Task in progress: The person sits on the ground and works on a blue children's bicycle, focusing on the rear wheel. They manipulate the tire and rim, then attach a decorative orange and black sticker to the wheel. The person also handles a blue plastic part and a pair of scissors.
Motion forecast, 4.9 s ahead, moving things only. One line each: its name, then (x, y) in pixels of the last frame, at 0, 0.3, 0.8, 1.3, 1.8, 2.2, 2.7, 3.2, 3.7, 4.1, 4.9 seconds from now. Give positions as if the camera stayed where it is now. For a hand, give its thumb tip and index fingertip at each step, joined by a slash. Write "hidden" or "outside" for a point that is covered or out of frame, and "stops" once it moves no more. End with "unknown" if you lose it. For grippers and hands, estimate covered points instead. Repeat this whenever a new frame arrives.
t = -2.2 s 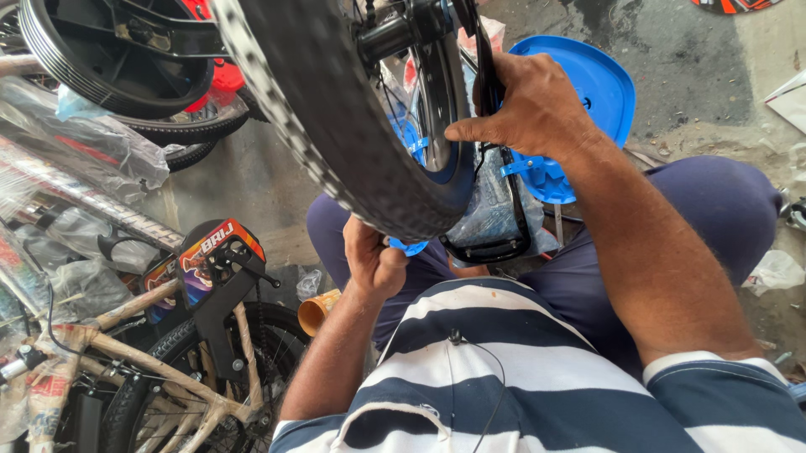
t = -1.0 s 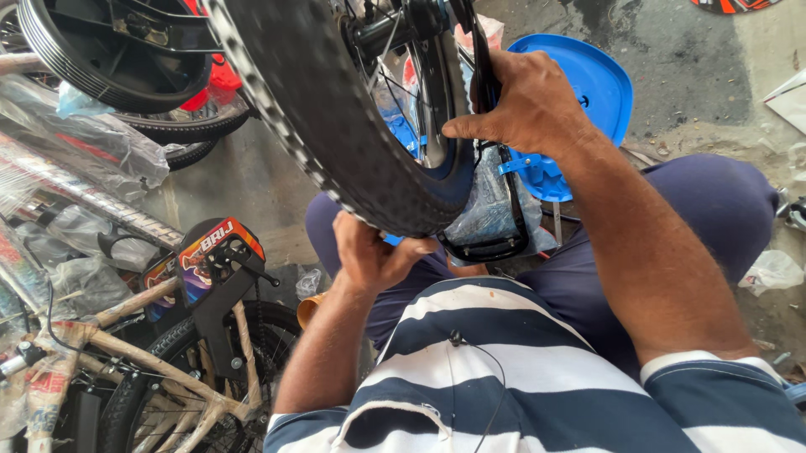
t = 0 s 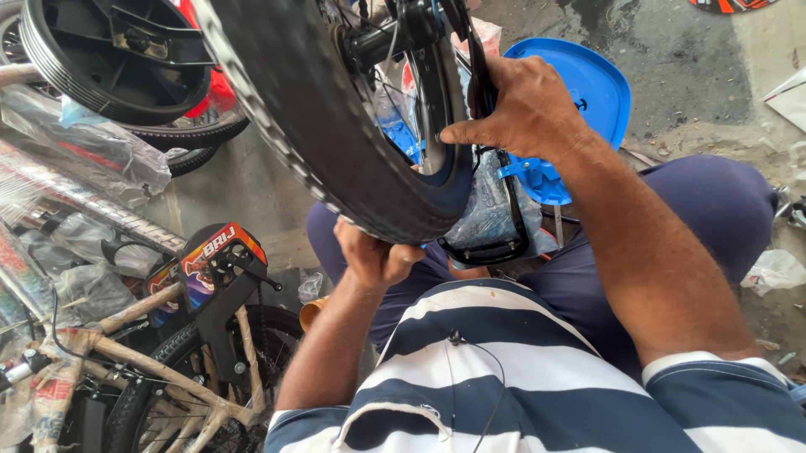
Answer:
black knobby bicycle wheel: (346, 101) (347, 98) (438, 125) (399, 114) (387, 112) (376, 115) (376, 113) (373, 114) (380, 108) (389, 108) (424, 101)
round metal spoke wrench: hidden hidden hidden hidden (417, 140) (425, 135) (416, 132) (408, 137) (387, 145) (414, 143) (409, 146)
left hand: (427, 250)/(409, 202) (401, 235)/(405, 206) (404, 312)/(411, 240) (405, 241)/(361, 188) (405, 239)/(369, 194) (398, 239)/(364, 194) (396, 240)/(361, 194) (395, 239)/(362, 194) (367, 175)/(354, 147) (377, 222)/(362, 164) (415, 235)/(381, 175)
right hand: (448, 142)/(470, 86) (447, 142)/(478, 77) (410, 310)/(401, 285) (515, 166)/(527, 153) (413, 141)/(423, 120) (428, 150)/(433, 121) (418, 132)/(421, 112) (406, 136)/(410, 111) (410, 151)/(421, 121) (414, 145)/(412, 112) (408, 149)/(410, 116)

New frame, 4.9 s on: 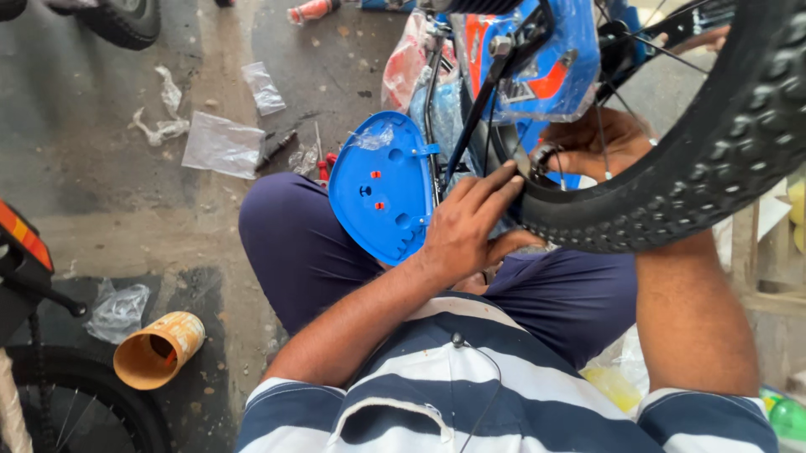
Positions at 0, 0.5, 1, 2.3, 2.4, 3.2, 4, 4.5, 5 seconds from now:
black knobby bicycle wheel: (674, 132) (668, 134) (667, 137) (666, 140) (666, 142) (668, 135) (669, 133) (596, 198) (572, 209)
round metal spoke wrench: (542, 157) (546, 156) (560, 144) (553, 153) (554, 153) (552, 150) (556, 151) (553, 159) (554, 160)
right hand: (552, 161)/(551, 130) (554, 174)/(556, 147) (568, 152)/(569, 126) (559, 171)/(560, 142) (560, 166)/(558, 133) (549, 164)/(560, 134) (558, 164)/(574, 142) (568, 162)/(570, 142) (535, 173)/(534, 151)

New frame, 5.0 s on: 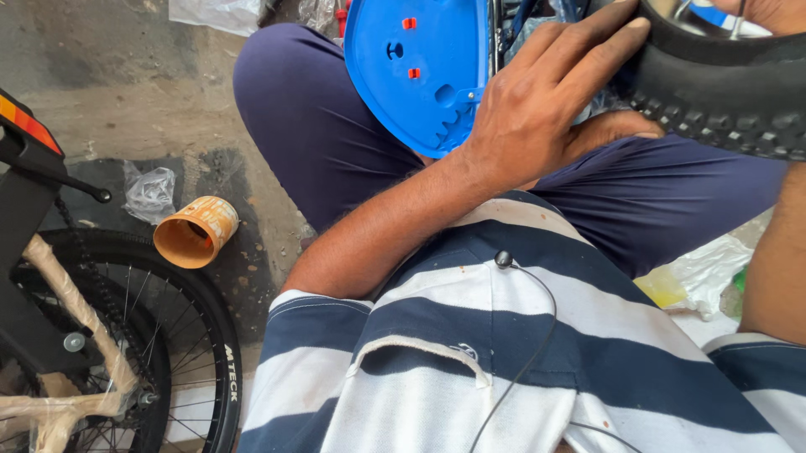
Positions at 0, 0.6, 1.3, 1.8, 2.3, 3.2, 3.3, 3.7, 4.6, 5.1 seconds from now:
black knobby bicycle wheel: (718, 82) outside outside outside outside outside outside outside outside outside
round metal spoke wrench: outside outside (680, 0) outside (675, 18) (646, 30) (660, 34) hidden hidden hidden
left hand: (645, 134)/(635, 23) (633, 138)/(630, 38) (629, 144)/(621, 46) (633, 139)/(625, 41) (659, 18)/outside (654, 32)/outside (664, 25)/(673, 7) (625, 1)/outside (612, 68)/(635, 50) (637, 45)/(658, 31)
right hand: (668, 17)/outside (714, 7)/outside (701, 21)/outside (715, 11)/outside (696, 28)/outside (665, 147)/(678, 87) (679, 160)/(697, 89) (656, 172)/(706, 92) (669, 24)/(647, 8) (670, 80)/(643, 72)

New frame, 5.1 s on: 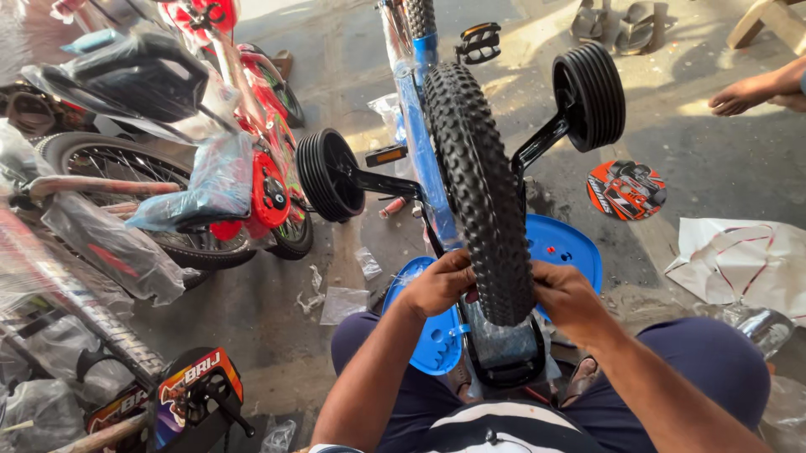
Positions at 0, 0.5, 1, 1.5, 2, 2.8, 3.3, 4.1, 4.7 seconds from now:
black knobby bicycle wheel: (481, 195) (458, 192) (455, 194) (453, 194) (454, 191) (462, 188) (472, 182) (493, 171) (512, 218)
left hand: (483, 270)/(499, 260) (471, 272)/(474, 253) (461, 273)/(475, 251) (460, 272)/(482, 259) (460, 270)/(472, 265) (466, 270)/(487, 261) (477, 262)/(477, 251) (467, 267)/(479, 265) (492, 325)/(460, 278)
right hand: (516, 281)/(504, 280) (517, 319)/(513, 281) (488, 329)/(499, 288) (484, 333)/(501, 292) (486, 336)/(497, 299) (491, 336)/(500, 307) (496, 328)/(505, 307) (505, 266)/(498, 251) (483, 267)/(490, 254)

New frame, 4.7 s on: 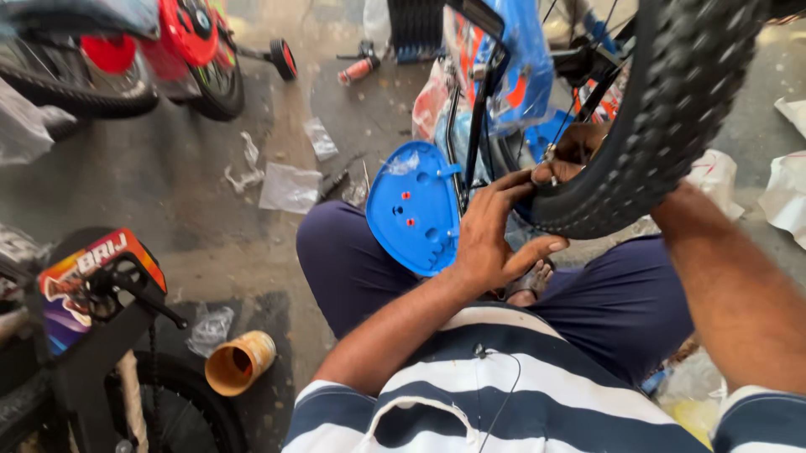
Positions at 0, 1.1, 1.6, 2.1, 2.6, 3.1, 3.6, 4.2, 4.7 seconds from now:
black knobby bicycle wheel: (636, 113) (666, 117) (663, 123) (659, 124) (655, 125) (651, 121) (644, 125) (647, 129) (651, 131)
round metal spoke wrench: (552, 160) (551, 146) (572, 153) (560, 158) (547, 155) (551, 160) (578, 134) (553, 151) (539, 147)
left hand: (563, 246)/(528, 185) (550, 233)/(530, 185) (546, 231)/(528, 185) (545, 230)/(525, 184) (541, 229)/(521, 183) (544, 232)/(523, 185) (573, 247)/(544, 191) (581, 253)/(542, 196) (579, 256)/(543, 200)
right hand: (543, 173)/(546, 158) (558, 133)/(563, 113) (584, 143)/(576, 124) (569, 156)/(570, 127) (550, 167)/(559, 130) (562, 143)/(563, 129) (584, 128)/(586, 108) (563, 153)/(563, 128) (540, 177)/(543, 143)

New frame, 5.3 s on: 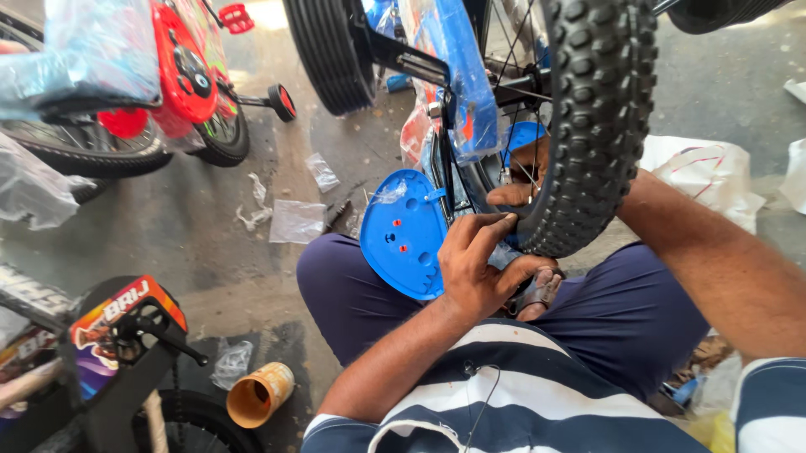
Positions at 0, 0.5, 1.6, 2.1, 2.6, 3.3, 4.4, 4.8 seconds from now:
black knobby bicycle wheel: (579, 120) (547, 118) (446, 131) (454, 132) (459, 135) (464, 137) (415, 151) (398, 150)
round metal spoke wrench: hidden hidden (525, 135) (487, 148) stops
left hand: (547, 262)/(510, 217) (563, 267)/(523, 213) (450, 244)/(412, 171) (380, 132)/(350, 73) (366, 218)/(415, 116) (405, 131)/(340, 72) (438, 242)/(429, 198) (409, 264)/(390, 220)
right hand: (508, 185)/(502, 161) (523, 202)/(508, 184) (510, 171)/(512, 138) (468, 169)/(482, 160) (469, 168)/(485, 161) (468, 168)/(484, 162) (466, 163)/(483, 158) (467, 162)/(483, 157)

